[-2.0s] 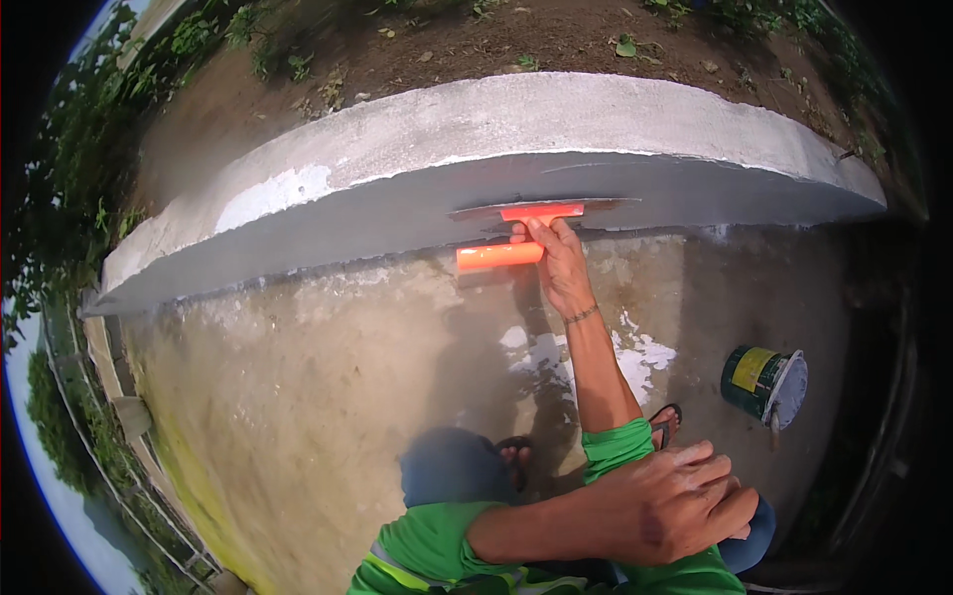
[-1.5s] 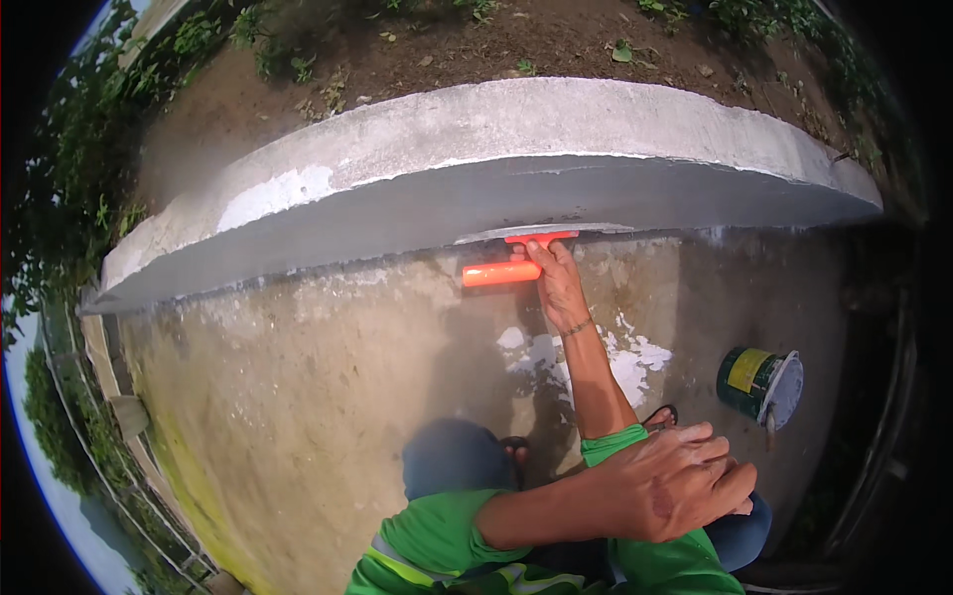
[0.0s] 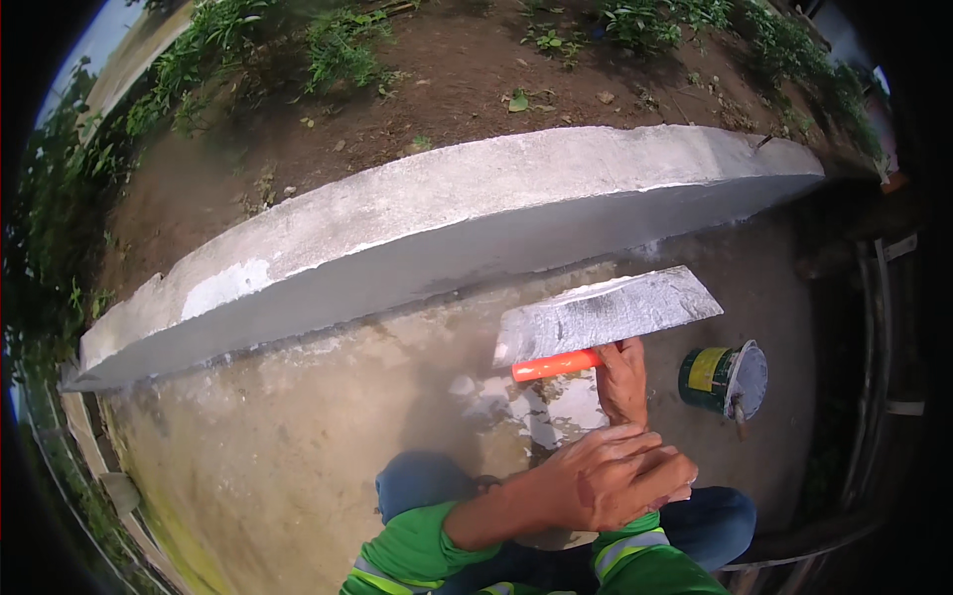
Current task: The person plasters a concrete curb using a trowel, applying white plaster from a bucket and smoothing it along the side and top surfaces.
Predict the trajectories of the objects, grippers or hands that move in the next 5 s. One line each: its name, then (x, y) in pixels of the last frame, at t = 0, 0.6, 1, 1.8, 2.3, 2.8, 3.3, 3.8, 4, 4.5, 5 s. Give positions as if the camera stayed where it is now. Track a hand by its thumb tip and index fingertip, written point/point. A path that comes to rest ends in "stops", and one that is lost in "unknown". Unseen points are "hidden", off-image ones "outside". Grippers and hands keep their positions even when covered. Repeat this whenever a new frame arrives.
plastering trowel with orange handle: (603, 318) (606, 323) (664, 265) (361, 250) (289, 253) (587, 221) (229, 272) (541, 176) (550, 228) (254, 337) (318, 300)
left hand: (681, 494)/(666, 476) (670, 470)/(648, 438) (400, 397)/(420, 372) (407, 426)/(360, 401) (407, 420)/(364, 398) (407, 419)/(364, 398) (403, 421)/(362, 407) (404, 427)/(359, 405) (405, 426)/(366, 402) (412, 428)/(371, 404) (416, 433)/(372, 410)
right hand: (597, 337)/(596, 314) (625, 345)/(621, 331) (660, 300)/(663, 289) (379, 249)/(394, 237) (314, 254)/(333, 239) (592, 211)/(606, 203) (226, 285)/(236, 283) (572, 200)/(588, 179) (514, 261)/(554, 204) (272, 388)/(275, 332) (314, 353)/(325, 303)

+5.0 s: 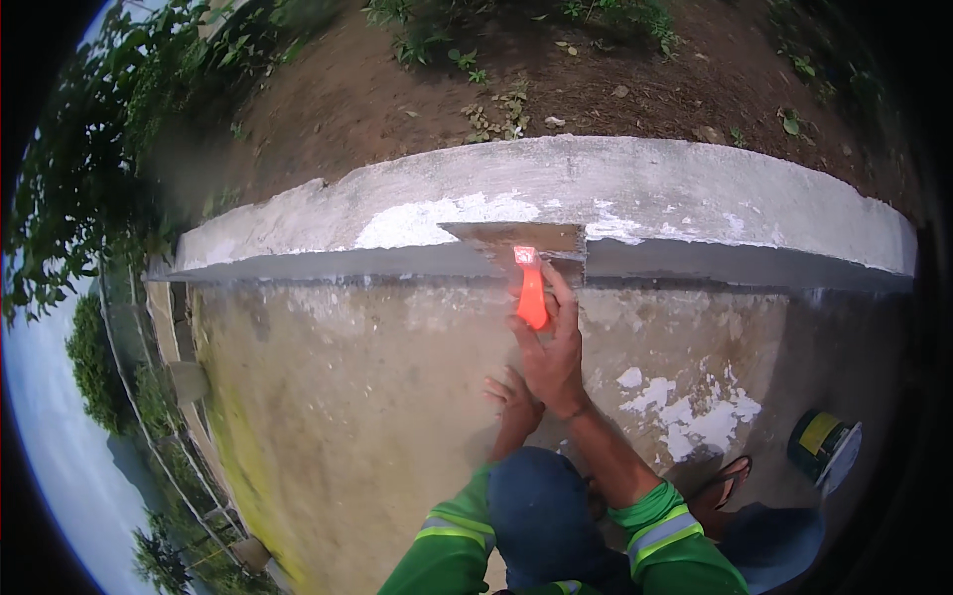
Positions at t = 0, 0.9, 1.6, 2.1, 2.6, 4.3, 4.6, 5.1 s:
plastering trowel with orange handle: (526, 260) (816, 282) (498, 264) (737, 261) (867, 299) (772, 297) (822, 260) (689, 346)
left hand: (539, 405)/(499, 371) (526, 400)/(484, 369) (526, 405)/(484, 373) (519, 403)/(472, 371) (502, 400)/(461, 363) stops
right hand: (506, 323)/(535, 267) (783, 311)/(800, 286) (501, 315)/(528, 268) (715, 304)/(738, 273) (848, 314)/(858, 303) (783, 314)/(796, 301) (812, 275)/(815, 272) (676, 360)/(676, 341)

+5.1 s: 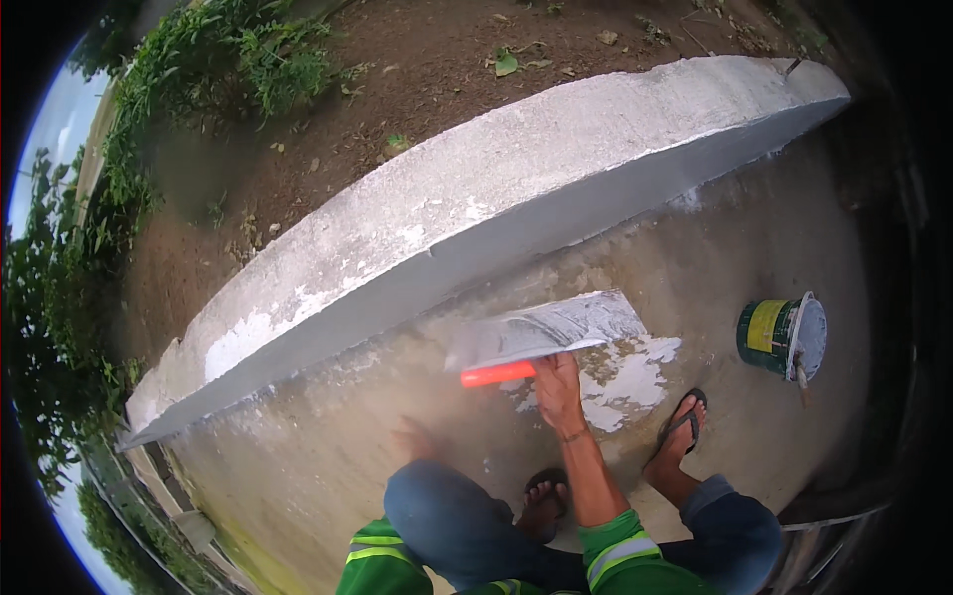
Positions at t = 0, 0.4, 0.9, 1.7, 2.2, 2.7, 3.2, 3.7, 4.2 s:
plastering trowel with orange handle: (545, 333) (519, 287) (469, 259) (508, 287) (494, 300) (491, 340) (459, 314) (415, 302) (553, 319)
right hand: (534, 352)/(530, 334) (518, 292)/(513, 282) (480, 279)/(467, 264) (509, 293)/(506, 285) (495, 301)/(494, 300) (497, 345)/(491, 325) (460, 316)/(459, 313) (412, 313)/(429, 315) (552, 341)/(546, 322)

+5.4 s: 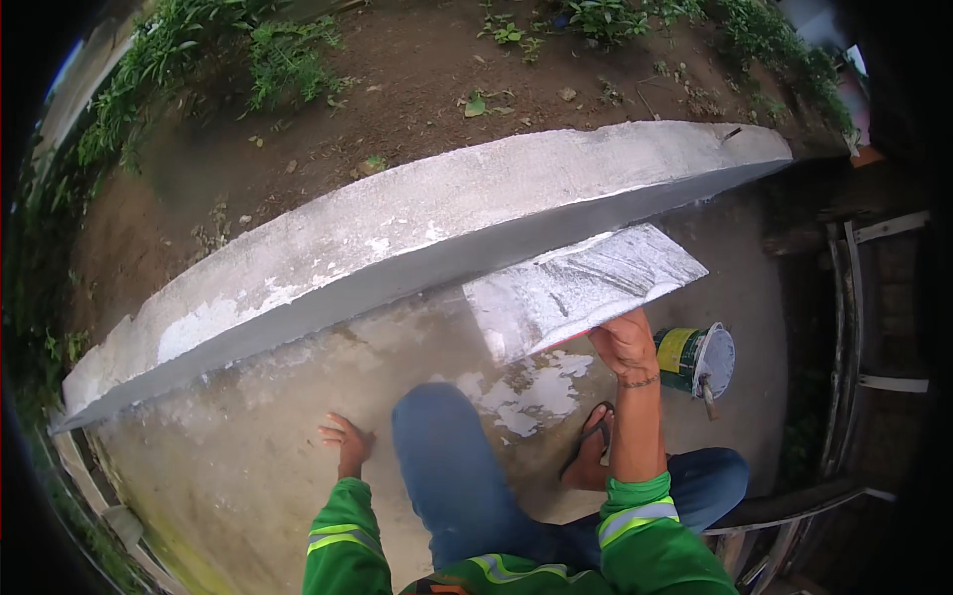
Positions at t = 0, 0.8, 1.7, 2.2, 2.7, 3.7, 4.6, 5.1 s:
plastering trowel with orange handle: (581, 293) (547, 262) (602, 274) (566, 253) (623, 216) (539, 267) (695, 286) (697, 223)
left hand: (378, 434)/(327, 417) (369, 444)/(320, 420) (364, 442)/(316, 418) (364, 445)/(317, 419) (368, 439)/(321, 415) (369, 443)/(320, 419) (379, 427)/(328, 407) (353, 430)/(317, 403)
right hand: (593, 318)/(587, 271) (548, 262)/(541, 260) (604, 279)/(595, 273) (567, 255)/(559, 252) (630, 219)/(613, 219) (538, 270)/(530, 264) (702, 304)/(697, 271) (689, 236)/(691, 227)

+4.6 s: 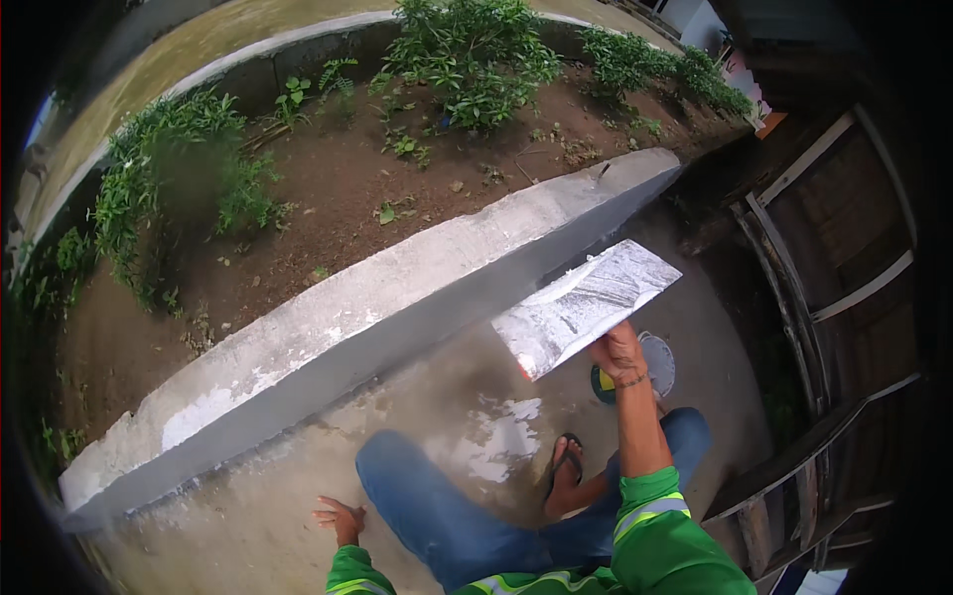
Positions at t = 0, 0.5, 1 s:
plastering trowel with orange handle: (587, 308) (588, 259) (545, 246)
left hand: (367, 510)/(316, 499) (345, 519)/(306, 499) (345, 518)/(303, 503)
right hand: (596, 320)/(586, 296) (582, 272)/(584, 264) (548, 267)/(553, 255)

